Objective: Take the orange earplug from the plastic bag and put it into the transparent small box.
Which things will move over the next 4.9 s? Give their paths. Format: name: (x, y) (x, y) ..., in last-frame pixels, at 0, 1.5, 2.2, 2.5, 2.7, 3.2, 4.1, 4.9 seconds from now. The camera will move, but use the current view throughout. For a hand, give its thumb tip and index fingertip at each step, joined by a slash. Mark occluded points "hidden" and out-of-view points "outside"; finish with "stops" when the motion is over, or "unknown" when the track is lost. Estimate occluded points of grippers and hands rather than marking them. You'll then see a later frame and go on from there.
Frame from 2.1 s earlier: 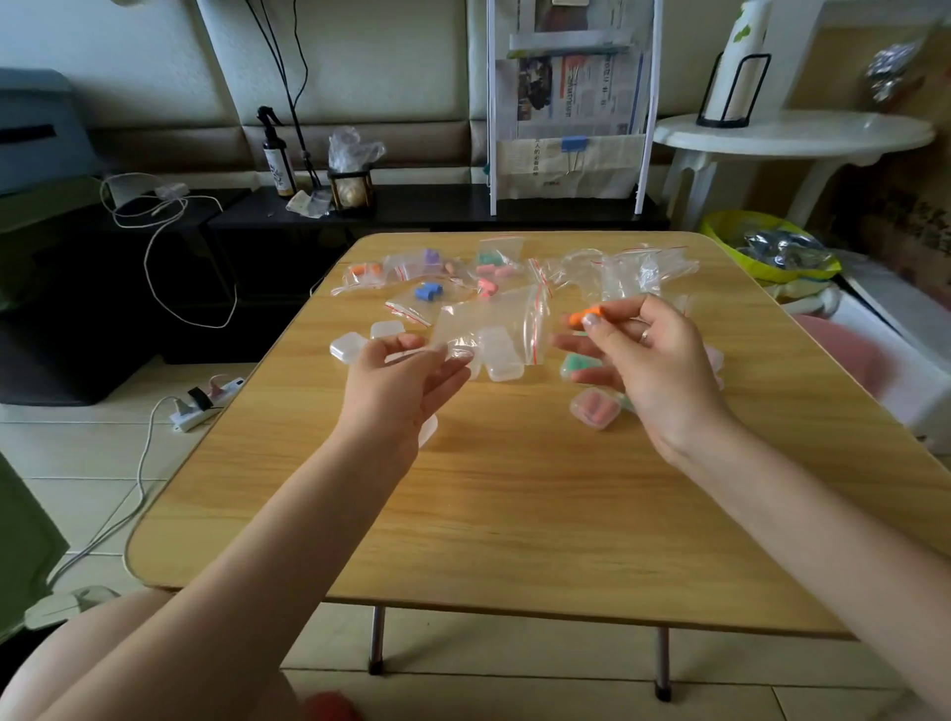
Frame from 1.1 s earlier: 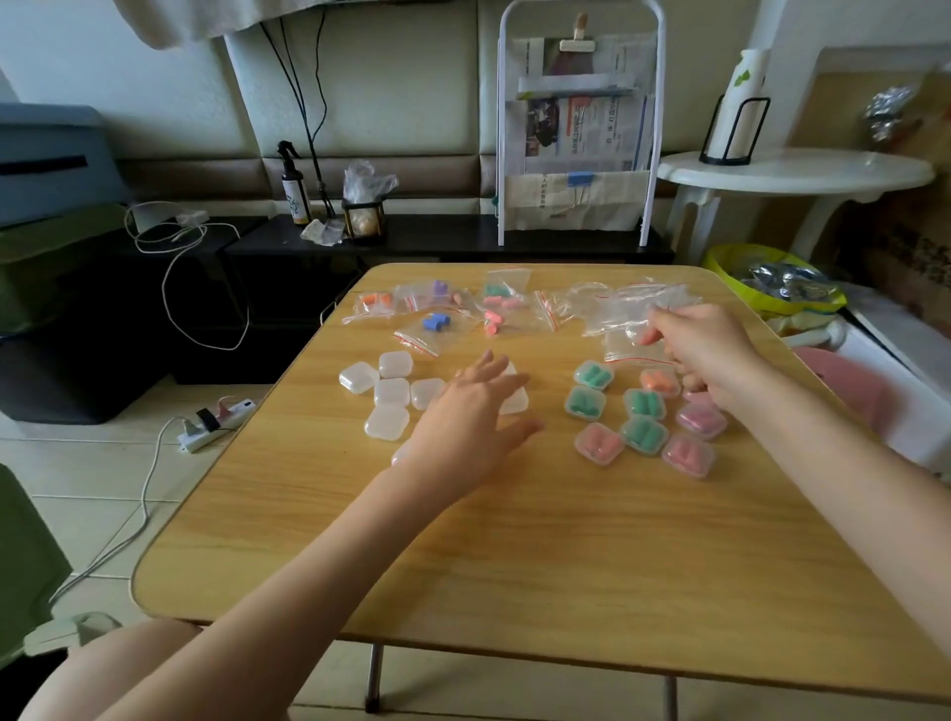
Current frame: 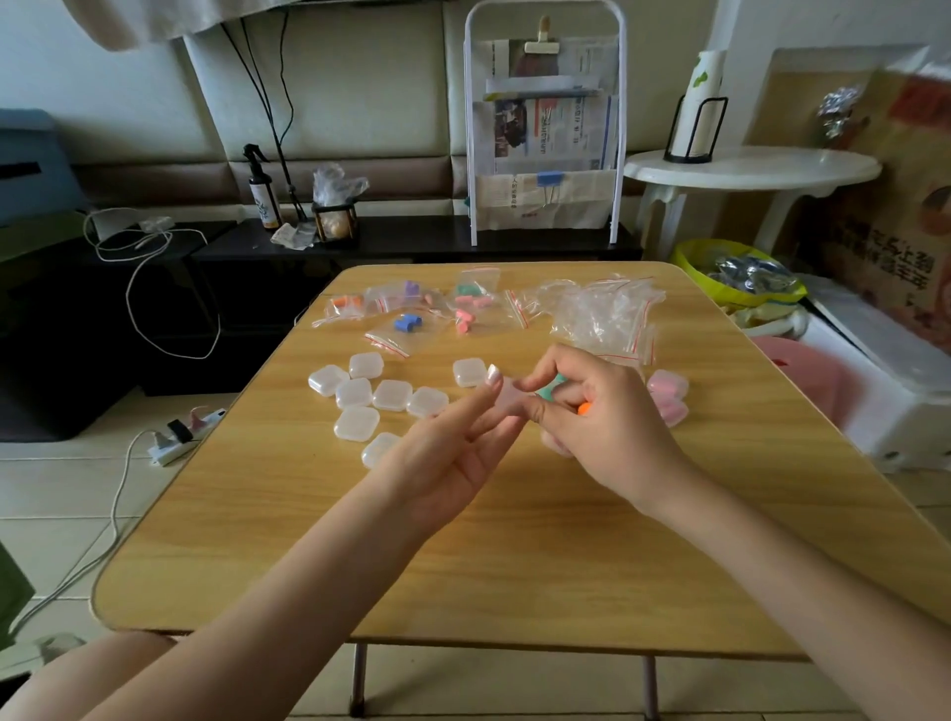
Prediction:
orange earplug: (585, 409) hidden (545, 398) (537, 411) (538, 416) (521, 430) (476, 405) (522, 415)
orange earplug: hidden hidden hidden hidden (579, 392) (569, 413) (700, 406) (555, 411)
small transparent box: (510, 397) (558, 443) (509, 401) (525, 407) (530, 408) (535, 414) (489, 397) (530, 402)
left hand: (501, 380)/(529, 395) (552, 438)/(585, 456) (506, 390)/(518, 405) (519, 399)/(536, 414) (523, 404)/(543, 417) (540, 441)/(540, 436) (483, 407)/(481, 399) (543, 427)/(529, 408)
right hand: (509, 396)/(530, 399) (538, 382)/(543, 427) (539, 382)/(541, 386) (532, 394)/(538, 400) (529, 397)/(537, 400) (518, 417)/(520, 419) (639, 432)/(657, 399) (555, 421)/(546, 389)

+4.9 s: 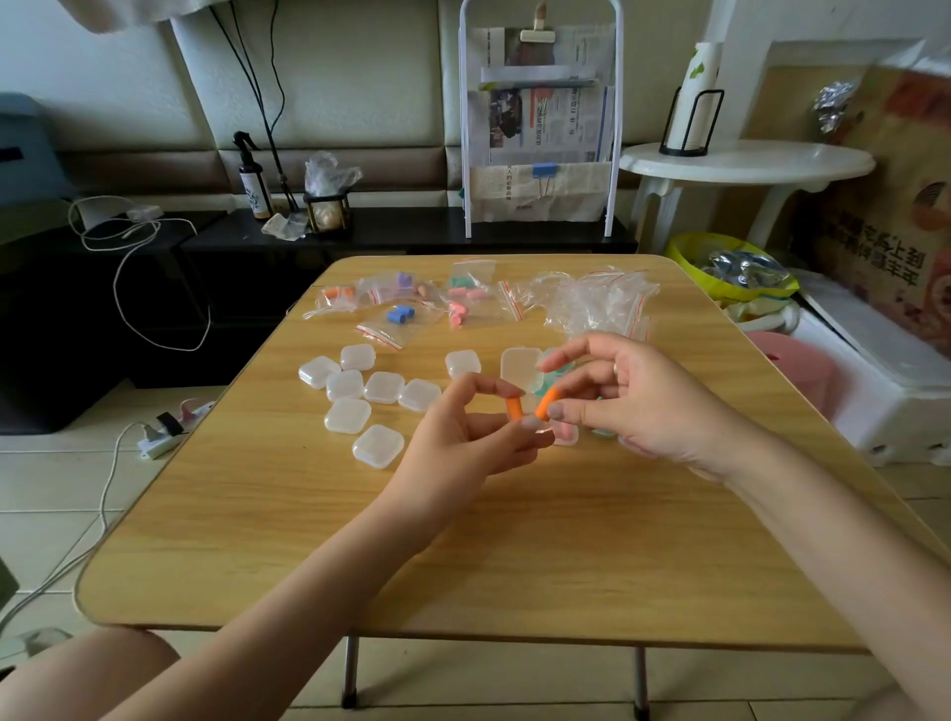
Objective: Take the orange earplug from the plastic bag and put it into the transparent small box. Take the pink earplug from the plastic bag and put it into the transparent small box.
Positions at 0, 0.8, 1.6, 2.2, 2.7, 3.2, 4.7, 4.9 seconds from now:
orange earplug: (514, 407) (526, 408) (522, 383) (519, 367) (522, 383) (525, 398) stops
orange earplug: (547, 403) (541, 409) (535, 383) (531, 367) (534, 383) (536, 399) stops
small transparent box: (522, 394) (530, 397) (525, 409) (521, 369) (512, 396) (530, 399) stops
clear zip bag: (481, 306) (481, 306) (481, 306) (481, 306) (481, 306) (481, 306) (471, 291) (454, 369)
pink earplug: (456, 317) (456, 317) (456, 317) (456, 317) (456, 317) (456, 317) (454, 291) hidden
pink earplug: (459, 309) (459, 309) (459, 309) (459, 309) (459, 309) (459, 309) (459, 284) hidden
left hand: (535, 418)/(521, 400) (537, 422)/(498, 389) (513, 399)/(528, 400) (440, 376)/(437, 368) (468, 423)/(456, 403) (465, 421)/(457, 410) (458, 369)/(442, 363) (448, 377)/(449, 383)
right hand: (547, 413)/(538, 381) (562, 349)/(533, 325) (522, 420)/(513, 399) (512, 373)/(521, 348) (509, 394)/(499, 381) (509, 355)/(518, 320) (467, 288)/(461, 291) (486, 396)/(453, 376)

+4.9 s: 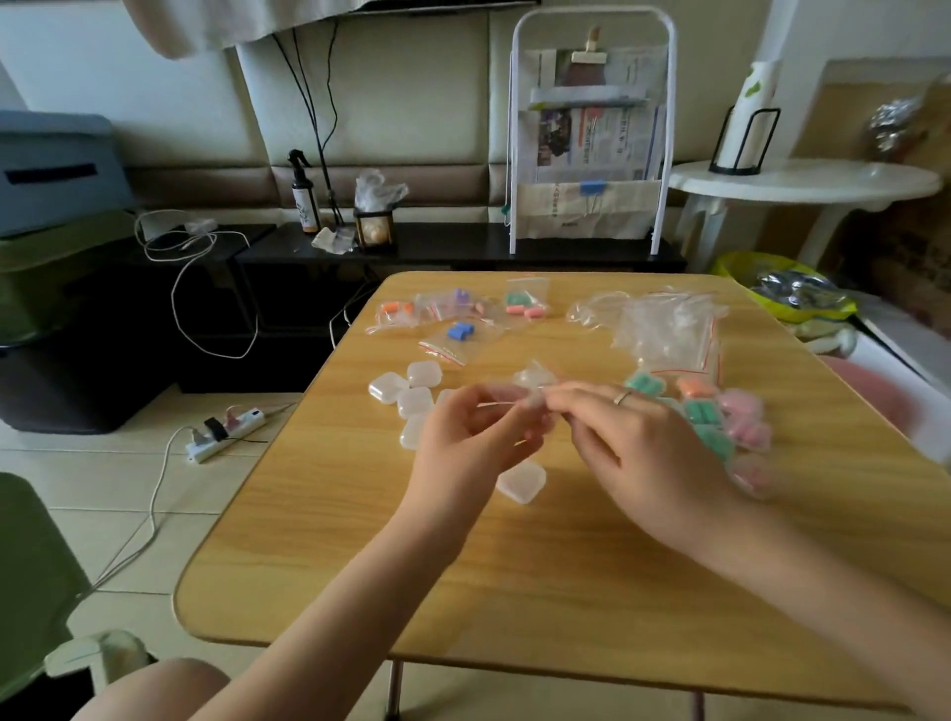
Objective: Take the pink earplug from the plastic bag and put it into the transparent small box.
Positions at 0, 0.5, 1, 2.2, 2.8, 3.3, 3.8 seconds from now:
clear zip bag: (532, 389) (586, 394) (610, 436) (537, 398) (530, 435) (562, 356) (530, 382)
pink earplug: hidden hidden hidden hidden (524, 453) (529, 328) (489, 368)
pink earplug: hidden hidden hidden hidden hidden (542, 318) (502, 360)
left hand: (536, 399)/(531, 405) (545, 396)/(533, 394) (613, 407)/(592, 431) (534, 397)/(530, 439) (505, 389)/(500, 440) (515, 386)/(529, 403) (481, 369)/(489, 368)
right hand: (570, 419)/(536, 398) (618, 385)/(616, 384) (579, 438)/(607, 455) (540, 382)/(552, 419) (529, 399)/(535, 400) (542, 380)/(569, 315) (516, 414)/(523, 339)

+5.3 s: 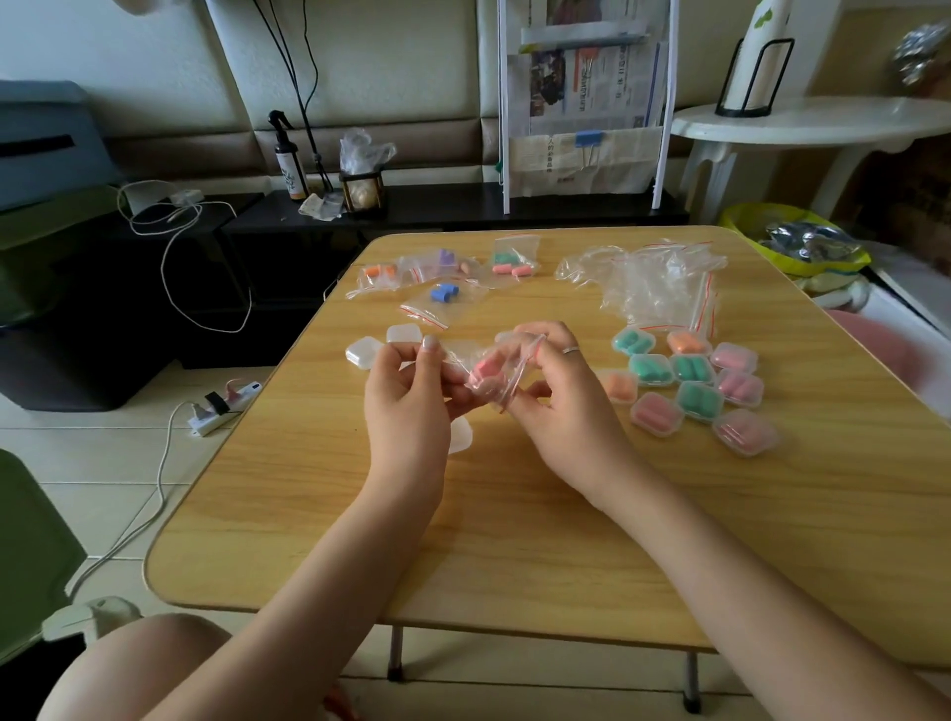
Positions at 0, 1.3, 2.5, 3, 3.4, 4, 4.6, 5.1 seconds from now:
clear zip bag: (493, 369) (664, 264) (667, 293) stops
pink earplug: (484, 369) (638, 281) hidden hidden hidden hidden (469, 392) (462, 398)
pink earplug: (492, 361) hidden hidden hidden (510, 390) hidden hidden (524, 388)
small transparent box: (458, 434) (462, 436) (463, 402) (437, 368) (440, 373) (483, 387) (464, 386) (467, 384)
left hand: (430, 335)/(444, 352) (480, 433)/(487, 408) (485, 433)/(484, 375) (431, 366)/(434, 342) (433, 374)/(432, 377) (466, 399)/(475, 370) (464, 391)/(467, 363) (469, 404)/(469, 375)
right hand: (485, 387)/(477, 373) (638, 279)/(643, 278) (480, 361)/(506, 410) (455, 371)/(428, 337) (451, 375)/(442, 366) (524, 353)/(493, 341) (463, 376)/(463, 384) (460, 387)/(459, 382)

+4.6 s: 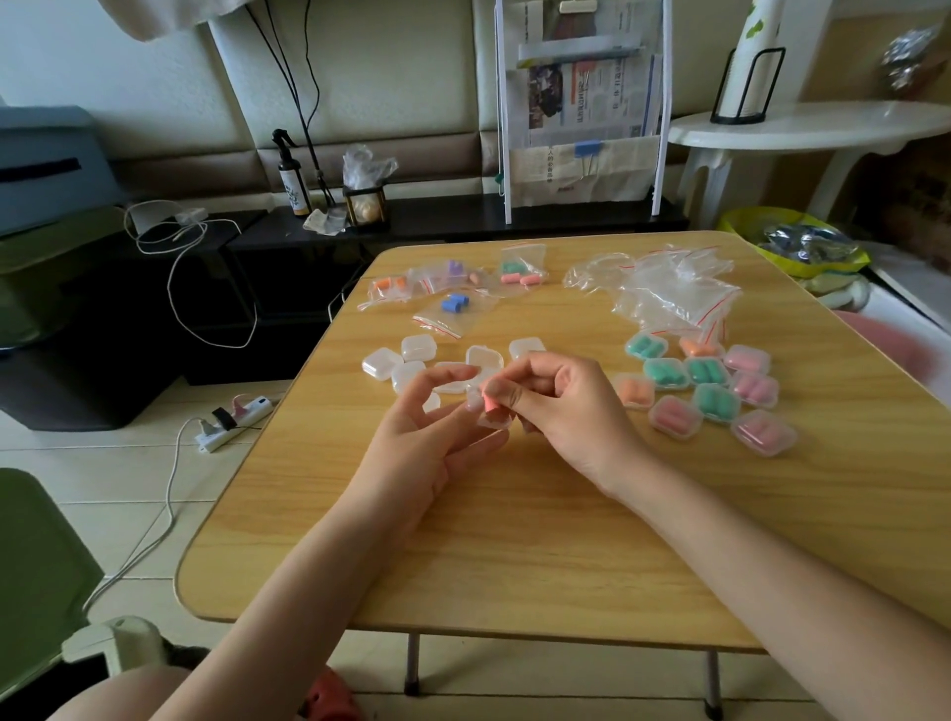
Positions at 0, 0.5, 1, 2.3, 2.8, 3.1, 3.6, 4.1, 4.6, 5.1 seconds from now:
pink earplug: (490, 400) (483, 406) (468, 395) (515, 370) (652, 443) (655, 439) (663, 432) (672, 425) (681, 418) (681, 418)
pink earplug: hidden (544, 395) (502, 371) (527, 369) (665, 449) (668, 445) (675, 435) (683, 424) (691, 413) (691, 413)
small transparent box: (487, 394) (489, 392) (475, 381) (519, 372) (656, 443) (659, 441) (667, 433) (676, 425) (685, 417) (685, 417)
small transparent box: hidden hidden hidden hidden hidden (451, 407) (469, 420) (492, 426) stops
clear zip bag: (517, 277) (517, 277) (517, 277) (517, 277) (517, 277) (517, 277) (495, 283) (491, 262) (425, 373) (420, 356)
pair of pink earplugs: (520, 278) (520, 278) (520, 278) (520, 278) (520, 278) (520, 278) (520, 274) (521, 270) (482, 309) (424, 367)
left hand: (486, 399)/(486, 372) (490, 411)/(488, 383) (487, 395)/(477, 375) (482, 399)/(474, 373) (464, 412)/(468, 362) (440, 424)/(459, 373) (488, 422)/(477, 383) (523, 423)/(511, 398) (422, 363)/(451, 357) (449, 374)/(450, 382)
right hand: (484, 384)/(484, 392) (480, 395)/(479, 390) (485, 383)/(499, 358) (508, 372)/(498, 352) (648, 470)/(634, 451) (620, 429)/(620, 436) (513, 292)/(496, 271) (502, 267)/(501, 276) (455, 393)/(440, 371) (453, 396)/(458, 379)

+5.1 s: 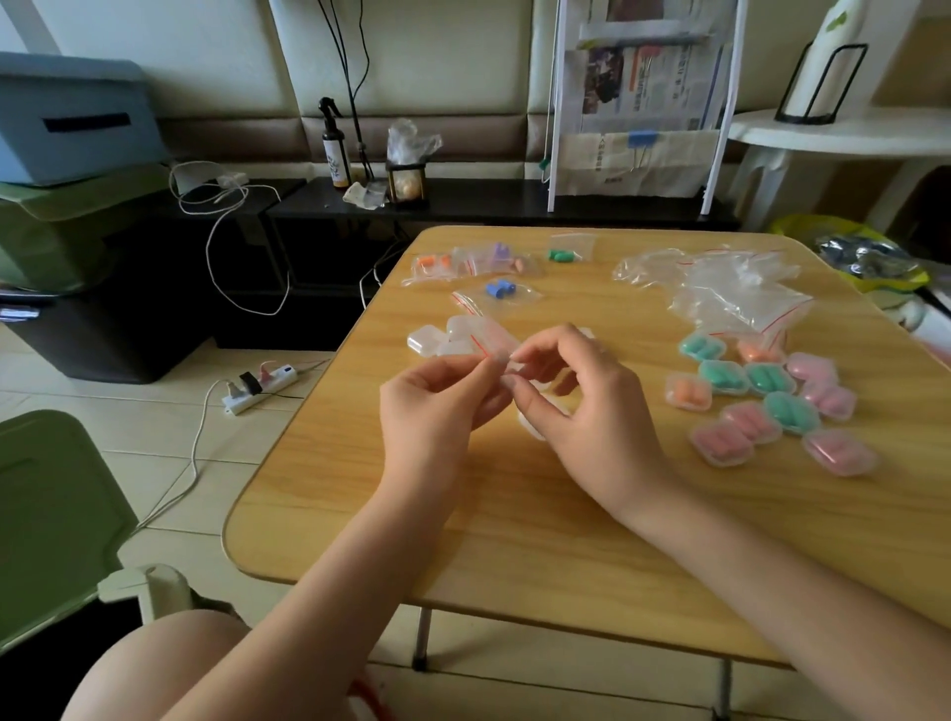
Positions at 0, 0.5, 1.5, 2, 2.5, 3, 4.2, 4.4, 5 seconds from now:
clear zip bag: (484, 334) (497, 334) (511, 348) (535, 351) (547, 373) (538, 356) stops
pair of pink earplugs: (487, 346) (496, 353) (504, 350) hidden hidden hidden (526, 347) (518, 352) (535, 350)
left hand: (507, 356)/(506, 365) (514, 355)/(509, 370) (514, 348)/(517, 363) (523, 354)/(526, 390) (520, 359)/(520, 396) (537, 359)/(523, 390) (500, 340)/(509, 349) (485, 352)/(492, 349) (490, 361)/(497, 365)
right hand: (508, 380)/(516, 362) (517, 358)/(521, 367) (544, 353)/(532, 330) (539, 347)/(538, 385) (554, 340)/(574, 375) (540, 374)/(524, 400) (512, 375)/(514, 333) (520, 372)/(516, 344) (513, 374)/(513, 344)

